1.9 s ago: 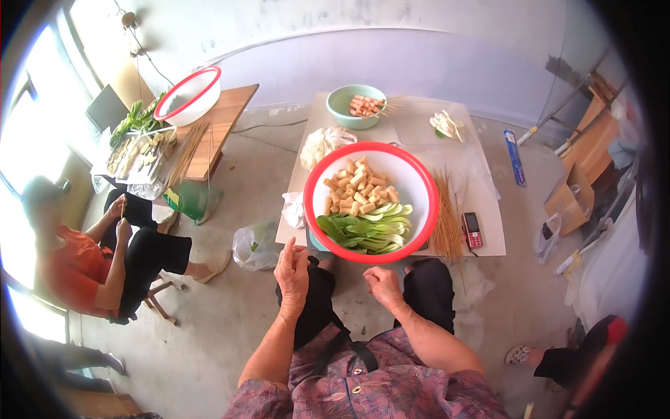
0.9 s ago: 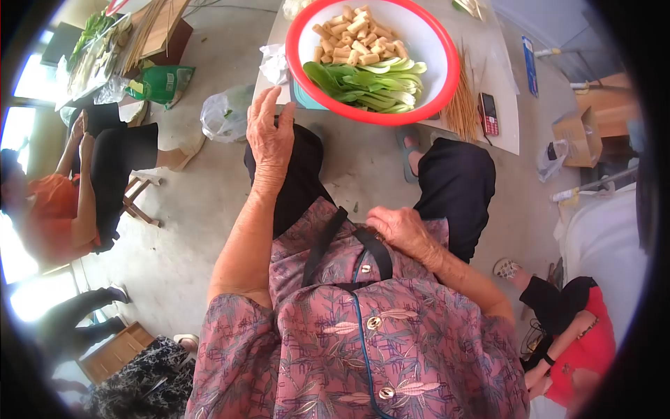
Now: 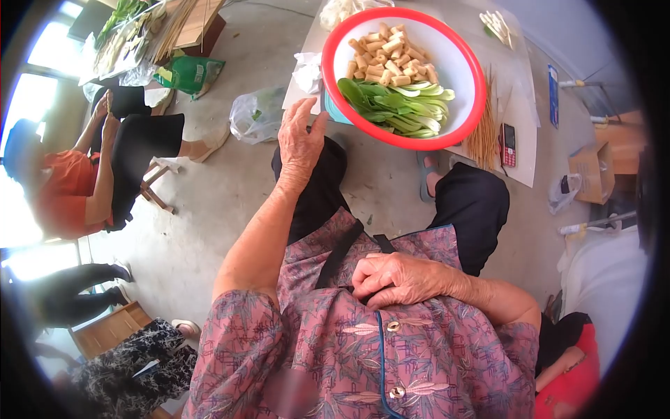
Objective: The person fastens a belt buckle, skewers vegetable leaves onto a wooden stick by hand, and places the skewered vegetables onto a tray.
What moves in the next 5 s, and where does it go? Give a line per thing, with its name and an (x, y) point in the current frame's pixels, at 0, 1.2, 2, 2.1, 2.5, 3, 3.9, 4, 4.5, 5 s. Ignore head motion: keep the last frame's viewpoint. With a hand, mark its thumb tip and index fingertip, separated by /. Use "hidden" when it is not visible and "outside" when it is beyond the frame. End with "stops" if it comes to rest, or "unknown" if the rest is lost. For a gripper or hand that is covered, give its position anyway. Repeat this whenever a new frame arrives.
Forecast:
left hand: (324, 115)/(314, 101) (330, 109)/(321, 95) (336, 113)/(329, 98) (338, 117)/(332, 102) (332, 132)/(326, 127) (318, 119)/(316, 119) (324, 119)/(319, 117) (327, 119)/(321, 118) (338, 116)/(329, 113) (336, 117)/(326, 117)
right hand: (369, 306)/(357, 297) (414, 283)/(411, 281) (408, 302)/(397, 289) (406, 295)/(401, 289) (437, 267)/(434, 265) (458, 286)/(451, 284) (464, 299)/(461, 290) (467, 308)/(467, 296) (317, 302)/(304, 293) (323, 316)/(298, 312)

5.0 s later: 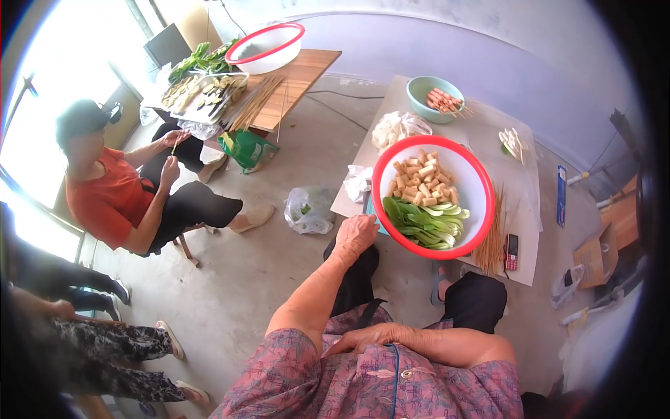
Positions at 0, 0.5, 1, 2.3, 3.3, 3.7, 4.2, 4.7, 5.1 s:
thin wooden skewer: hidden hidden hidden hidden hidden (506, 243) (506, 235) (487, 231) (487, 191)
left hand: (378, 227)/(370, 225) (378, 226)/(372, 222) (382, 226)/(377, 219) (389, 224)/(379, 223) (391, 220)/(375, 212) (394, 203)/(383, 183) (454, 183)/(452, 181) (456, 179)/(460, 183) (446, 180)/(443, 182)
right hand: (346, 373)/(324, 369) (325, 359)/(319, 356) (377, 308)/(373, 306) (429, 224)/(431, 206) (500, 248)/(498, 249) (505, 246)/(504, 247) (509, 239)/(508, 238) (490, 233)/(491, 229) (484, 185)/(483, 184)

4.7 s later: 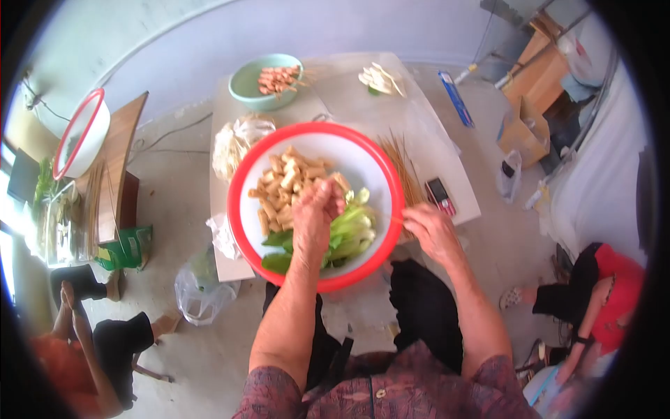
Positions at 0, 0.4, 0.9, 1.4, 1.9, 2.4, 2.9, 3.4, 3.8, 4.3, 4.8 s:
thin wooden skewer: (403, 221) (376, 172) (379, 168) (384, 182) (370, 185) (367, 185) (361, 185) (372, 171) (377, 164) (378, 163) (367, 170)
slender bok choy leaf: hidden hidden hidden (310, 178) (312, 189) (311, 189) (312, 183) (349, 188) (355, 183) (350, 175) (344, 173)
broad-leafed bok choy piece: hidden hidden hidden hidden hidden hidden hidden hidden hidden (323, 185) (287, 174)
left hand: (325, 183)/(334, 183) (313, 189)/(312, 190) (320, 218)/(317, 206) (297, 164)/(307, 157) (293, 169)/(309, 166) (291, 170)/(308, 165) (300, 170)/(313, 168) (331, 188)/(330, 184) (338, 216)/(333, 204) (316, 189)/(310, 177) (296, 170)/(290, 162)
right hand: (408, 222)/(407, 215) (367, 168)/(366, 165) (375, 164)/(372, 162) (380, 182)/(373, 171) (365, 189)/(357, 178) (362, 187)/(353, 179) (357, 188)/(349, 177) (373, 173)/(367, 167) (380, 167)/(373, 162) (378, 165)/(373, 160) (370, 175)/(362, 165)

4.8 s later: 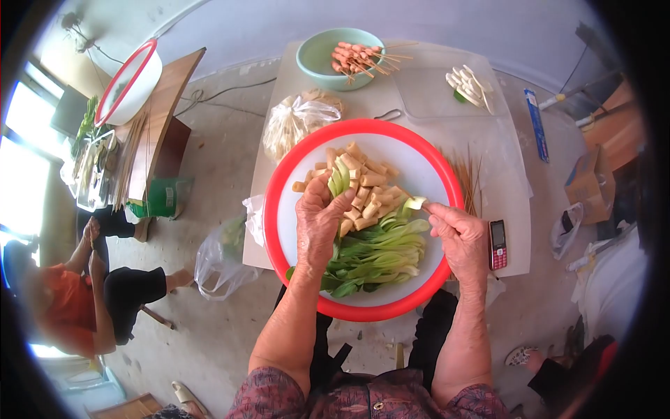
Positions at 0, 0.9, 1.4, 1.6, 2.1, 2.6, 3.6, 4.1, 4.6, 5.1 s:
thin wooden skewer: (434, 213) (411, 213) (408, 212) (409, 210) (417, 212) (422, 209) (413, 222) stops
slender bok choy leaf: (406, 207) (393, 201) (391, 197) (393, 195) (397, 193) (400, 189) (389, 212) (394, 214) stops
broad-leafed bok choy piece: (338, 189) (386, 218) (387, 219) (389, 217) (389, 217) (372, 234) (343, 226) (349, 226) (348, 227) (349, 231)
left hand: (350, 188)/(345, 173) (405, 237)/(396, 204) (399, 237)/(391, 200) (399, 236)/(390, 197) (403, 234)/(395, 192) (388, 209)/(395, 204) (345, 192)/(343, 177) (340, 186)/(350, 181) stops
right hand: (435, 219)/(431, 204) (399, 220)/(403, 207) (400, 216)/(400, 213) (403, 213)/(401, 211) (404, 219)/(410, 208) (415, 213)/(416, 200) (411, 225)/(405, 212) stops

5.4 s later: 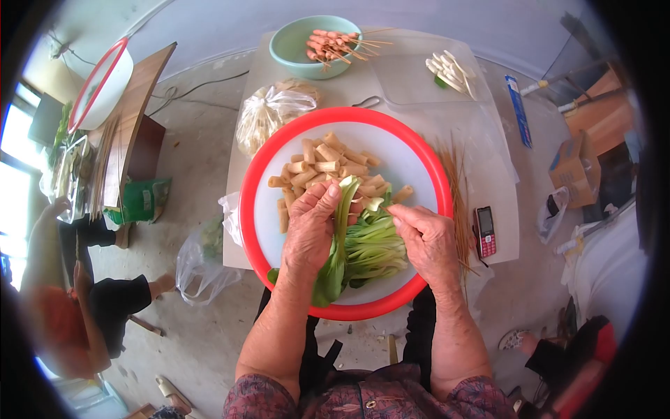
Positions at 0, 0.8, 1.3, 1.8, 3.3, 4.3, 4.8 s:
slender bok choy leaf: (375, 208) (378, 222) (375, 243) (377, 235) (372, 221) (385, 231) (385, 232)
broad-leafed bok choy piece: (340, 233) (347, 215) (339, 223) (336, 224) (351, 228) (365, 236) (368, 236)
left hand: (339, 187)/(347, 185) (370, 212)/(362, 184) (370, 223)/(362, 196) (361, 217)/(356, 187) (353, 206)/(343, 179) (383, 224)/(366, 184) (383, 221)/(367, 182)
right hand: (399, 219)/(394, 207) (402, 220)/(396, 210) (389, 220)/(387, 212) (384, 216)/(387, 211) (401, 207)/(392, 187) (398, 210)/(397, 211) (406, 206)/(402, 204)

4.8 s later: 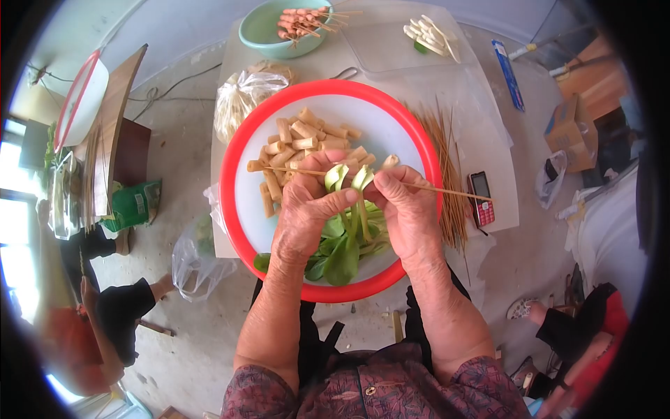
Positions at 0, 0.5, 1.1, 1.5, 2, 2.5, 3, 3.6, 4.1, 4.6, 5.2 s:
thin wooden skewer: (377, 181) (453, 134) (453, 150) (432, 178) (428, 179) (416, 188) (448, 160) (454, 156) (433, 174) (430, 177) (426, 179)
slender bok choy leaf: (363, 206) (436, 172) (428, 174) (399, 192) (395, 194) (378, 199) (416, 178) (424, 176) (401, 196) (396, 199) (390, 202)
broad-leafed bok choy piece: (344, 213) (410, 158) (404, 159) (378, 174) (374, 176) (361, 176) (397, 166) (402, 166) (381, 176) (377, 176) (373, 176)
small bok choy piece: hidden hidden (339, 184) (317, 183) (312, 186) (336, 190) (372, 165) (374, 162) (356, 181) (352, 182) (348, 182)
left hand: (359, 195)/(340, 155) (365, 223)/(361, 205) (350, 183)/(346, 171) (310, 163)/(320, 152) (311, 166)/(306, 156) (341, 182)/(330, 175) (353, 202)/(350, 193) (346, 210)/(349, 199) (300, 163)/(306, 151) (303, 162)/(310, 153) (306, 164)/(303, 158)
right hand: (383, 176)/(379, 174) (479, 140)/(471, 140) (461, 145)/(454, 144) (404, 172)/(406, 166) (402, 173)/(405, 168) (381, 180)/(384, 175) (442, 149)/(440, 147) (451, 148)/(449, 146) (414, 166)/(416, 163) unknown

